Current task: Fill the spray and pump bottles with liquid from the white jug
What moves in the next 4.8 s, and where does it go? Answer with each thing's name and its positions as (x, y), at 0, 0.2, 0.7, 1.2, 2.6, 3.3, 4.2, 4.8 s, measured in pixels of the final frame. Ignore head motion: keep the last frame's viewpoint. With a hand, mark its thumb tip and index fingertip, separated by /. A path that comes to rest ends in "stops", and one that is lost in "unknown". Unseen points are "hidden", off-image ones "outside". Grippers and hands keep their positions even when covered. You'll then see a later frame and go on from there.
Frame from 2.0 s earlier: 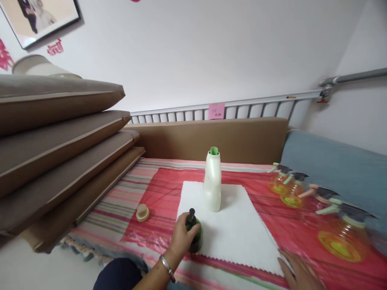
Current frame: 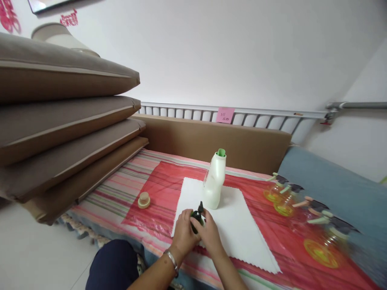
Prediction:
black pump head with tube: (200, 211) (199, 209) (207, 201) (251, 228) hidden hidden hidden hidden
white jug with green spout: (214, 180) (214, 180) (214, 180) (214, 180) (231, 207) (253, 247) (261, 238) (262, 235)
left hand: (199, 228)/(196, 212) (199, 228)/(197, 213) (202, 233)/(195, 212) (201, 233)/(194, 212) (202, 240)/(193, 211) (207, 239)/(197, 212) stops
right hand: (196, 216)/(199, 209) (197, 216)/(198, 212) (203, 205)/(204, 202) (246, 223)/(249, 229) (233, 191)/(238, 199) (262, 239)/(276, 254) (251, 227)/(266, 233) (251, 226)/(264, 230)

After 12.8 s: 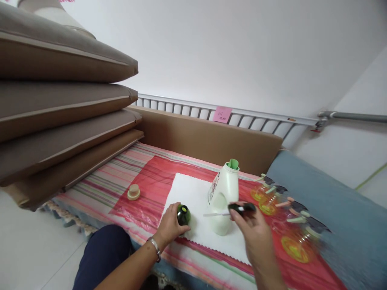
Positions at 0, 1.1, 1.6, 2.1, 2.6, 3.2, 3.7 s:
black pump head with tube: (239, 209) (189, 205) stops
right hand: (232, 209)/(237, 204) (183, 211)/(185, 206) (185, 211)/(187, 203) (184, 211)/(187, 204) (184, 211)/(186, 204) (183, 211)/(185, 204) (182, 212)/(185, 207)

